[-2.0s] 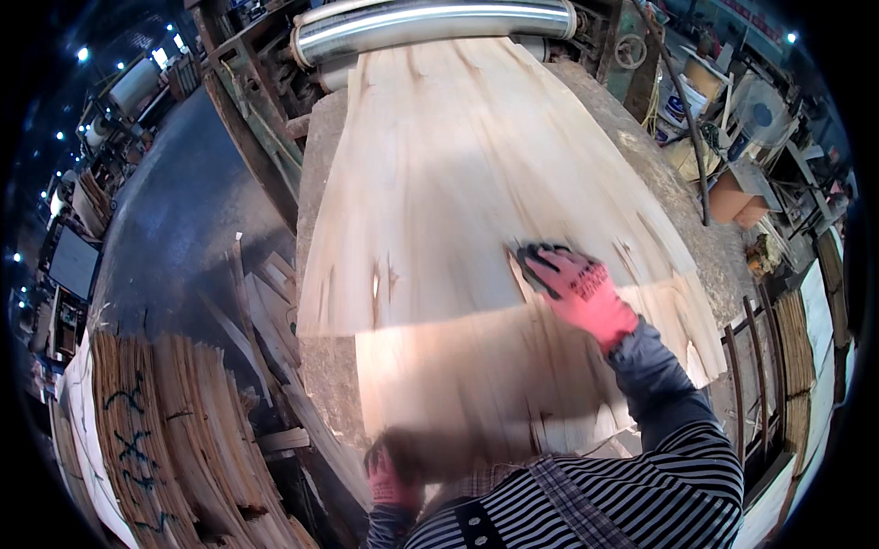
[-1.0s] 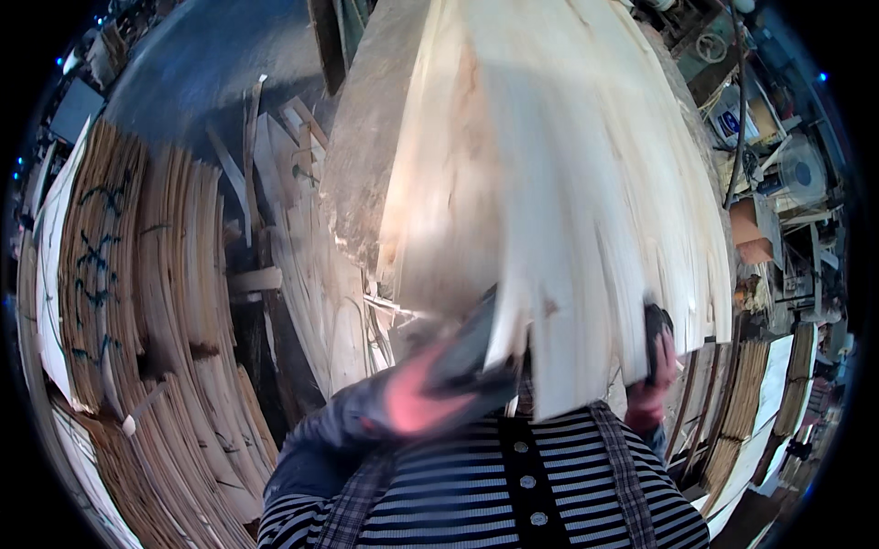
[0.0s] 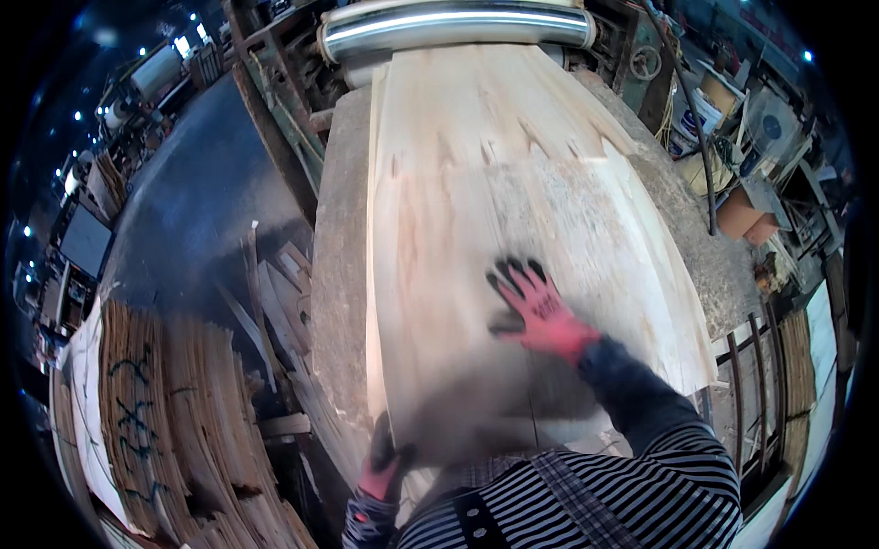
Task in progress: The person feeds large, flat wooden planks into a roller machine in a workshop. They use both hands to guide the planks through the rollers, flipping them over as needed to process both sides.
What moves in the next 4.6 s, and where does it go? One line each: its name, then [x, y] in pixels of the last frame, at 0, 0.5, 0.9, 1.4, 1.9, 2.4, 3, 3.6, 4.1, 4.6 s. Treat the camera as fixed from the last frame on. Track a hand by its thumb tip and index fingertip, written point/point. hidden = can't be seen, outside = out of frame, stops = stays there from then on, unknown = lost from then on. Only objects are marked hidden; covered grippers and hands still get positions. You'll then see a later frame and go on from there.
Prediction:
thin wood veneer sheet: [508, 254] [532, 324] [482, 265] [510, 122] [431, 170] hidden hidden hidden hidden hidden
thin wood veneer sheet: hidden [391, 395] [391, 395] [391, 395] [452, 350] [447, 296] [503, 124] hidden hidden hidden
thin wood veneer sheet: hidden hidden hidden hidden hidden [483, 446] [483, 446] [500, 303] [502, 319] [492, 177]
left hand: [411, 450]/[390, 417] [465, 510]/[465, 460] [411, 447]/[391, 416] [402, 443]/[393, 425] [464, 496]/[445, 445] [419, 452]/[389, 424] [407, 441]/[387, 411] [413, 397]/[387, 365] [435, 385]/[431, 347] [421, 411]/[381, 381]
right hand: [501, 335]/[502, 277] [633, 448]/[642, 422] [592, 406]/[588, 367] [513, 234]/[518, 196] [574, 450]/[586, 413] [572, 414]/[564, 380] [493, 244]/[494, 204] [570, 406]/[580, 367] [557, 457]/[568, 418] [531, 322]/[529, 284]

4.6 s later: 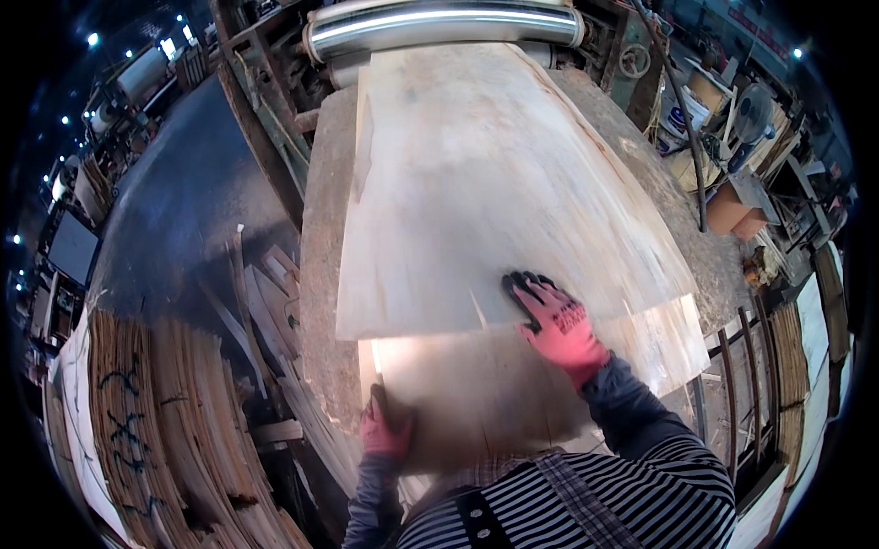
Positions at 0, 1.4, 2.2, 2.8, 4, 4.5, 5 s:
thin wood veneer sheet: [494, 384] [436, 298] [497, 212] [458, 95] hidden hidden hidden
thin wood veneer sheet: hidden hidden [494, 408] [494, 408] [458, 139] [433, 142] hidden
thin wood veneer sheet: hidden hidden hidden hidden [476, 302] [519, 288] [467, 330]
left hand: [414, 417]/[372, 388] [425, 414]/[428, 380] [426, 406]/[401, 377] [418, 411]/[390, 382] [400, 443]/[383, 413] [465, 457]/[477, 438] [410, 461]/[418, 436]
right hand: [523, 324]/[520, 286] [547, 422]/[547, 381] [524, 358]/[524, 316] [529, 404]/[534, 346] [486, 239]/[486, 205] [558, 463]/[564, 403] [547, 491]/[552, 459]

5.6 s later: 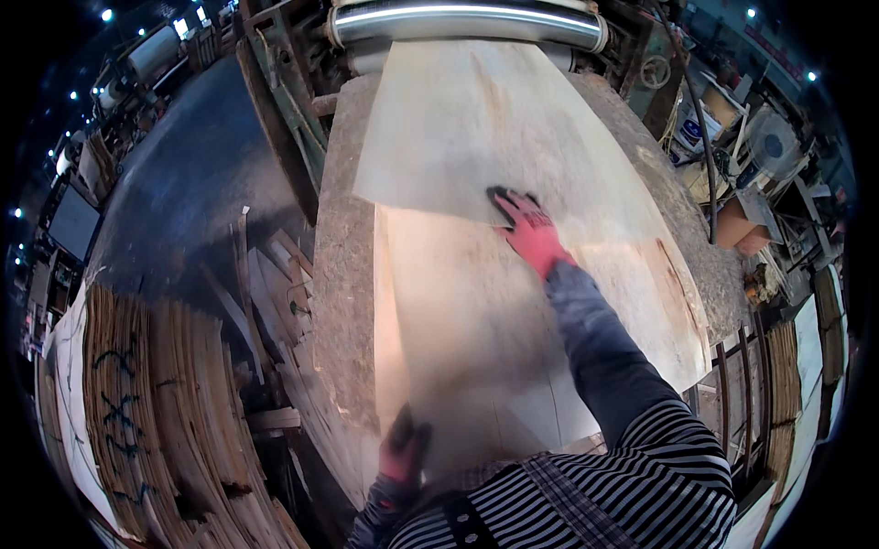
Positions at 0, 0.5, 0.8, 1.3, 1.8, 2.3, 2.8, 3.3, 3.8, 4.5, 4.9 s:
thin wood veneer sheet: [488, 137] [468, 151] hidden hidden hidden hidden hidden hidden hidden hidden hidden
thin wood veneer sheet: [508, 309] [563, 290] [537, 339] [483, 188] [470, 112] hidden hidden hidden hidden hidden hidden
pale split veneer sheet: hidden [397, 421] [397, 421] [397, 421] [397, 421] [486, 394] [472, 250] [497, 244] [543, 406] [523, 403] [526, 388]
left hand: [427, 429]/[411, 403] [548, 442]/[547, 413] [494, 501]/[500, 450] [421, 415]/[396, 388] [427, 404]/[430, 390] [510, 484]/[511, 438] [412, 391]/[393, 364] [421, 389]/[397, 358] [484, 464]/[475, 427] [457, 428]/[441, 395] [461, 432]/[447, 396]
right hand: [500, 232]/[502, 197] [582, 461]/[598, 407] [590, 476]/[604, 447] [525, 322]/[519, 285] [520, 377]/[522, 313] [613, 454]/[623, 430] [535, 427]/[527, 379] [502, 396]/[484, 357] [509, 504]/[492, 476] [606, 481]/[608, 463] [619, 452]/[626, 429]

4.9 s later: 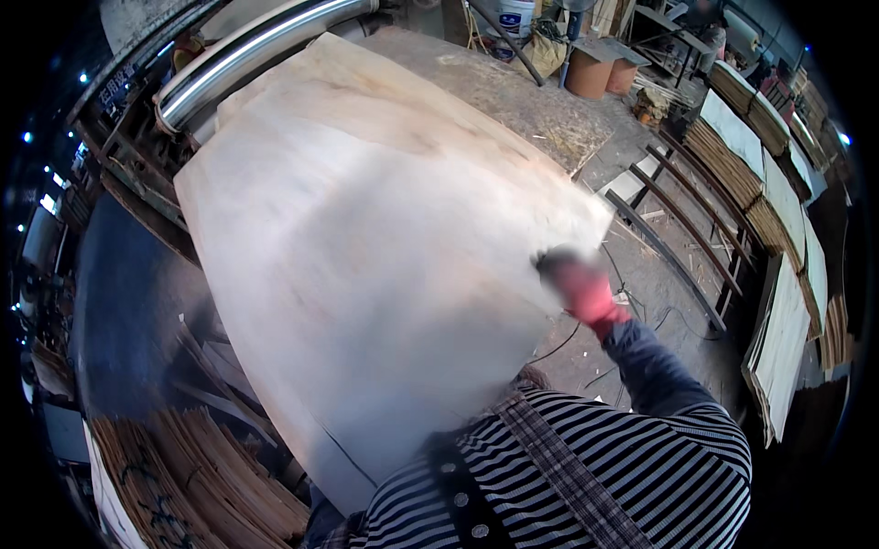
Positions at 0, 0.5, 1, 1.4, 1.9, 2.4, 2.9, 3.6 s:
pale split veneer sheet: [378, 254] [327, 255] [251, 142] [298, 169] [299, 113] [274, 107] hidden hidden
streaked wood veneer sheet: [351, 215] [351, 215] [351, 215] [351, 215] [351, 215] [329, 191] [276, 249] [285, 124]
left hand: [397, 346]/[369, 323] [393, 353]/[367, 326] [396, 323]/[369, 292] [402, 337]/[380, 314] [344, 339]/[313, 318] [272, 344]/[273, 341] [249, 326]/[237, 307] [292, 360]/[297, 362]
right hand: [563, 290]/[548, 264] [633, 131]/[606, 93] [358, 119]/[334, 104] [574, 129]/[563, 103] [425, 126]/[404, 113] [409, 233]/[384, 197] [507, 224]/[508, 189] [373, 169]/[366, 148]

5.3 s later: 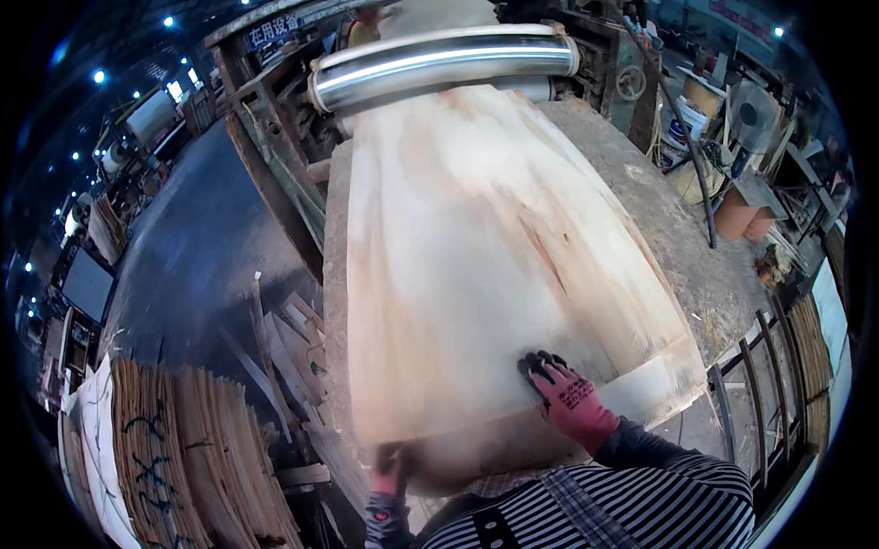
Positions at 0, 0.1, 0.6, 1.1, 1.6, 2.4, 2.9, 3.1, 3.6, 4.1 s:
long dark metal rod: [683, 126] [683, 126] [683, 126] [683, 126] [683, 126] [690, 130] [687, 99] [682, 86] [653, 60] [632, 42]
left hand: [408, 451]/[393, 435] [407, 460]/[399, 442] [441, 483]/[443, 473] [658, 473]/[655, 468] [738, 359]/[735, 359] [711, 253]/[695, 245] [710, 251]/[700, 243] [726, 248]/[718, 246] [680, 230]/[673, 231] [670, 227]/[665, 233]
right hand: [538, 393]/[530, 363] [545, 413]/[537, 383] [533, 463]/[528, 435] [792, 438]/[826, 392] unknown

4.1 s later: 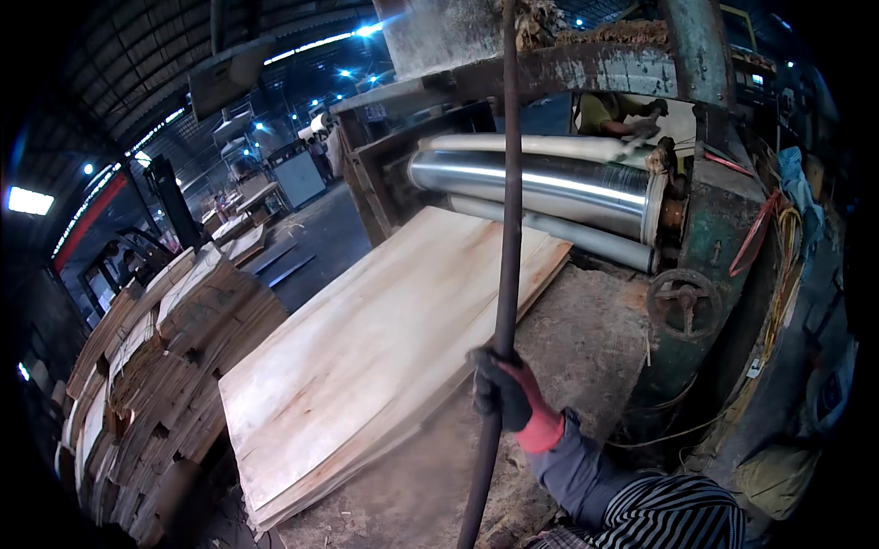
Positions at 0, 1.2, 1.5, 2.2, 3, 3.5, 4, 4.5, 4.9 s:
stack of veneer sheets: [378, 343] [378, 343] [378, 343] [378, 343] [357, 373] [350, 387] [336, 384] [319, 382] [302, 378]
long dark metal rod: [511, 233] [529, 275] [517, 306] [490, 373] stops
left hand: [480, 522]/[466, 516] [488, 535]/[454, 510] outside outside [236, 521]/[227, 503] [222, 456]/[211, 433] [239, 439]/[241, 429] [235, 432]/[238, 422] [246, 434]/[251, 426]
right hand: [481, 361]/[478, 361] [501, 401]/[541, 368] [483, 477]/[526, 451] [436, 540]/[466, 526] [269, 495]/[271, 499] [239, 489]/[243, 482] [271, 524]/[286, 524] [277, 521]/[293, 523] [299, 539]/[309, 535]

